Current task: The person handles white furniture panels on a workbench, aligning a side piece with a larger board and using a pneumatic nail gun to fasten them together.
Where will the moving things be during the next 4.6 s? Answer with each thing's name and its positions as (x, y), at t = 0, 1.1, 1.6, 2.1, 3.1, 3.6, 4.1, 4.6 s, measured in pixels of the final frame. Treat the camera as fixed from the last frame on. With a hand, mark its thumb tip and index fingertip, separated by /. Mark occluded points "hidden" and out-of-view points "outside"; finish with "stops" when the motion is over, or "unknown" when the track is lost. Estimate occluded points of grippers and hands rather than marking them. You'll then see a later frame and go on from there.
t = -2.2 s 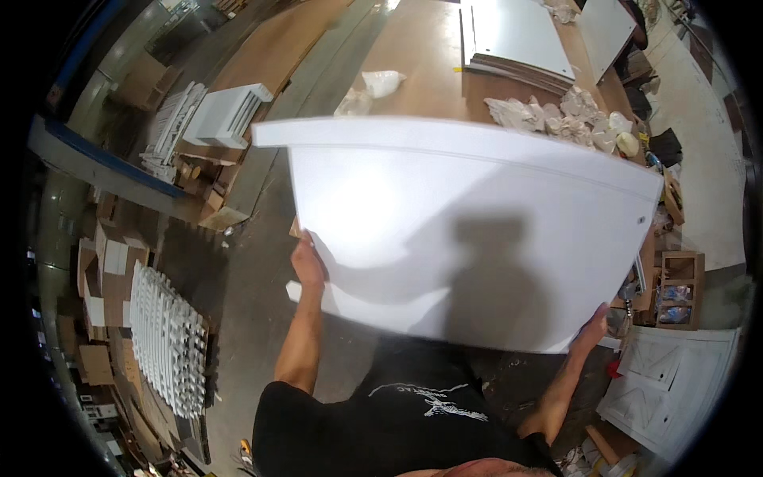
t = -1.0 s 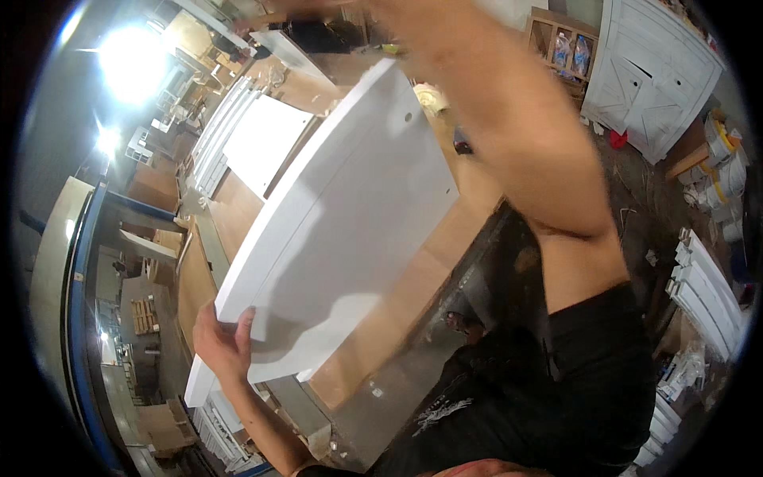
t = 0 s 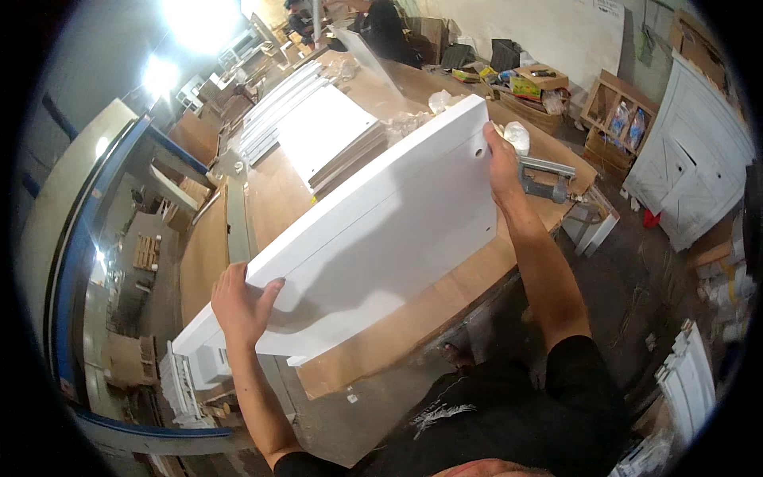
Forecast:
large white furniture panel: (376, 250) (385, 246) (366, 265) (344, 262) (287, 324) (177, 363) (188, 356) (196, 346)
white side rail: (340, 203) (337, 175) (299, 238) (288, 215) (211, 317) (157, 414) (187, 401) (202, 378)
left hand: (277, 284)/(246, 269) (268, 269)/(247, 254) (281, 274)/(246, 255) (250, 321)/(250, 320) outside (215, 457)/(217, 456) (206, 416)/(215, 418) (218, 380)/(228, 384)
right hand: (488, 125)/(470, 129) (470, 245)/(486, 236) (501, 236)/(499, 230) (499, 221)/(499, 218) (359, 286)/(338, 273) (267, 283)/(260, 265) (205, 302)/(206, 303) (182, 320)/(185, 318)

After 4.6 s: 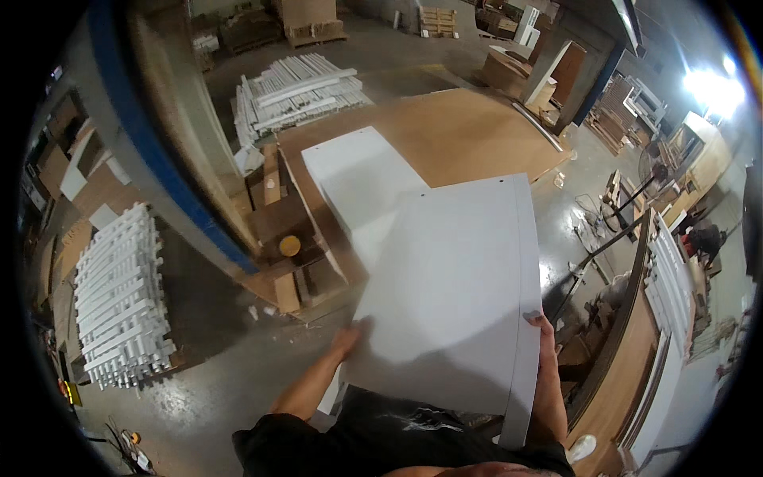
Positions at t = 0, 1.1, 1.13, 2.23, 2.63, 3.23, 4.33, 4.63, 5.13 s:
large white furniture panel: (447, 292) (421, 141) (419, 135) (416, 120) (406, 133) (432, 175) (591, 380) outside hidden
white side rail: (368, 298) hidden hidden hidden hidden (394, 188) (493, 439) outside hidden
left hand: (368, 319)/(360, 321) (421, 172)/(412, 178) (422, 165)/(412, 172) (409, 152)/(400, 149) (415, 158)/(404, 154) (405, 222)/(412, 233) (498, 200)/(506, 213) (571, 391)/(568, 377) outside
right hand: (534, 318)/(524, 302) (430, 145)/(439, 132) (428, 143)/(437, 133) (401, 136)/(409, 131) (409, 141)/(413, 136) (463, 162)/(465, 161) (530, 455)/(528, 447) outside unknown

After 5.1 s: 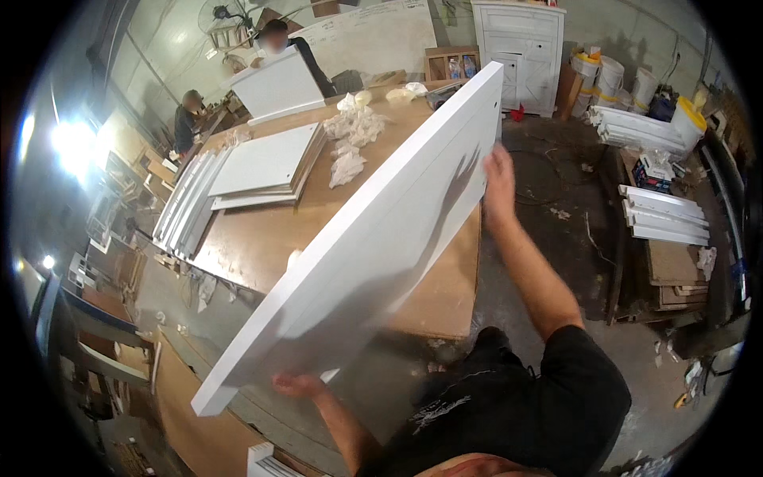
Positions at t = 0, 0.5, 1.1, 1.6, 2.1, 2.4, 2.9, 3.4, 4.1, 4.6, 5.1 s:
large white furniture panel: (387, 250) (461, 130) (497, 122) (490, 125) (484, 122) (472, 136) (456, 159) (425, 185) (421, 243) (468, 224) (417, 157)
white side rail: (411, 292) (490, 152) (519, 141) (511, 143) (507, 141) (494, 158) (478, 182) (452, 213) (505, 279) (525, 237) (380, 138)
left hand: (272, 376)/(279, 369) (383, 207)/(367, 193) (483, 102)/(462, 90) (472, 100)/(451, 90) (463, 103)/(443, 94) (425, 145)/(394, 133) (418, 152)/(380, 139) (344, 217)/(307, 212) (357, 372)/(379, 376) (421, 354)/(412, 383) (299, 245)/(305, 272)
right hand: (484, 158)/(492, 148) (477, 88)/(464, 91) (483, 89)/(473, 88) (471, 88)/(465, 96) (481, 83)/(473, 99) (477, 83)/(469, 94) (427, 61)/(411, 56) (474, 110)/(470, 100) (490, 142)/(480, 140) (499, 103)/(495, 109) (430, 85)/(426, 86)

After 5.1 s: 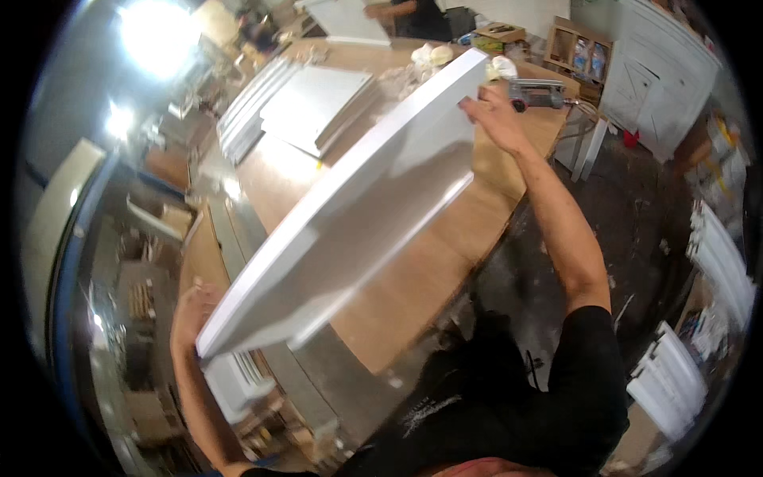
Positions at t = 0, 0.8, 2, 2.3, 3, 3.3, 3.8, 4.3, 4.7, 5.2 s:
large white furniture panel: (364, 227) (425, 152) (405, 152) (405, 142) (421, 132) (411, 137) (397, 144) (397, 136) (382, 154) (332, 232)
white side rail: (322, 191) (398, 82) (369, 73) (370, 80) (377, 93) (366, 100) (359, 105) (353, 99) (326, 117) (288, 189)
left hand: (213, 284)/(226, 293) (409, 104)/(392, 80) (388, 87)/(384, 62) (399, 85)/(383, 69) (405, 82)/(388, 75) (395, 75)/(373, 75) (382, 73)/(363, 81) (390, 79)/(366, 80) (365, 74)/(360, 72) (170, 183)/(161, 179)
right hand: (468, 100)/(469, 96) (424, 86)/(429, 87) (421, 87)/(428, 98) (428, 82)/(427, 84) (431, 65)/(416, 55) (428, 71)/(416, 60) (421, 79)/(414, 64) (438, 57)/(422, 51) (344, 8)/outside (350, 44)/(356, 38)

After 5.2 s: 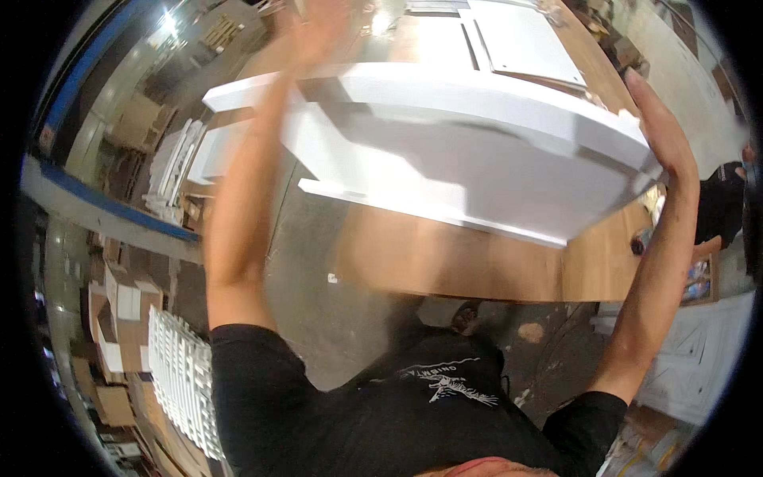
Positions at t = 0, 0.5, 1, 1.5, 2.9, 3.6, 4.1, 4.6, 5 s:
large white furniture panel: (441, 167) (440, 157) (393, 159) (388, 265) (421, 271) (211, 207) (203, 144) (228, 109) (212, 120)
white side rail: (447, 93) (435, 93) (391, 100) (351, 351) (394, 357) (211, 222) (191, 187) (247, 122) (229, 118)
left hand: outside (380, 21)/(372, 28) (331, 111)/(337, 84) (302, 304)/(326, 286) (323, 253)/(327, 259) (130, 240)/(147, 208) (137, 200)/(138, 204) (190, 163)/(200, 171) (189, 178)/(197, 185)
right hand: (631, 77)/(629, 71) outside (599, 186)/(641, 181) (569, 395)/(590, 372) (487, 341)/(474, 326) (331, 158)/(341, 144) (300, 97)/(304, 101) (263, 73)/(260, 83) (239, 81)/(234, 93)

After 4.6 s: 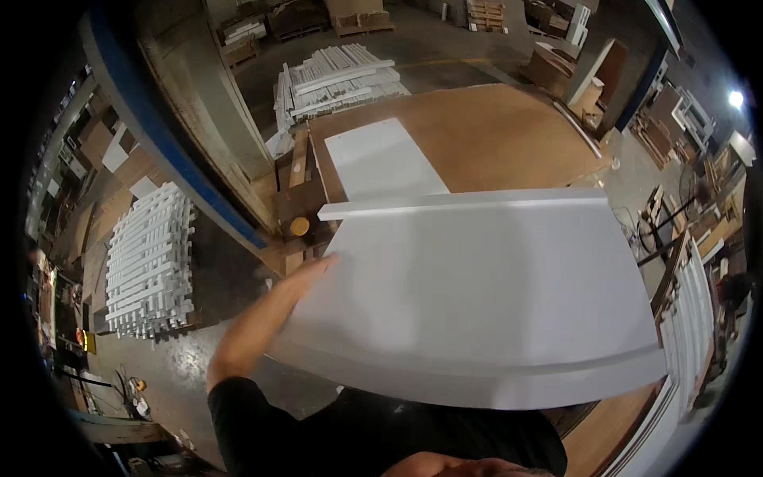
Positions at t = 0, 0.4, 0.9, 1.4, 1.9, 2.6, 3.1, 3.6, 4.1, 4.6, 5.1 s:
large white furniture panel: (471, 286) (414, 148) (395, 141) (395, 139) (399, 120) (378, 133) (371, 136) (368, 140) (385, 152) (384, 165) (384, 165)
white side rail: (465, 388) (430, 186) (436, 131) (433, 129) (432, 116) (408, 125) (403, 128) (400, 131) (414, 139) (423, 158) (423, 158)
left hand: (338, 253)/(341, 265) (321, 229)/(322, 241) (345, 267)/(354, 276) (386, 259)/(389, 268) (426, 235)/(422, 234) (391, 260)/(375, 260) (391, 259)/(374, 259) (389, 255)/(376, 257) (392, 253)/(375, 259) (433, 336)/(434, 343) (331, 355)/(328, 356)
right hand: (559, 339)/(538, 319) (523, 232)/(498, 228) (463, 189)/(446, 198) (430, 180)/(425, 186) (450, 186)/(457, 181) (463, 225)/(471, 218) (466, 224)/(472, 217) (461, 218)/(466, 213) (464, 223)/(466, 221) (457, 245)/(458, 248) (358, 271)/(355, 273)

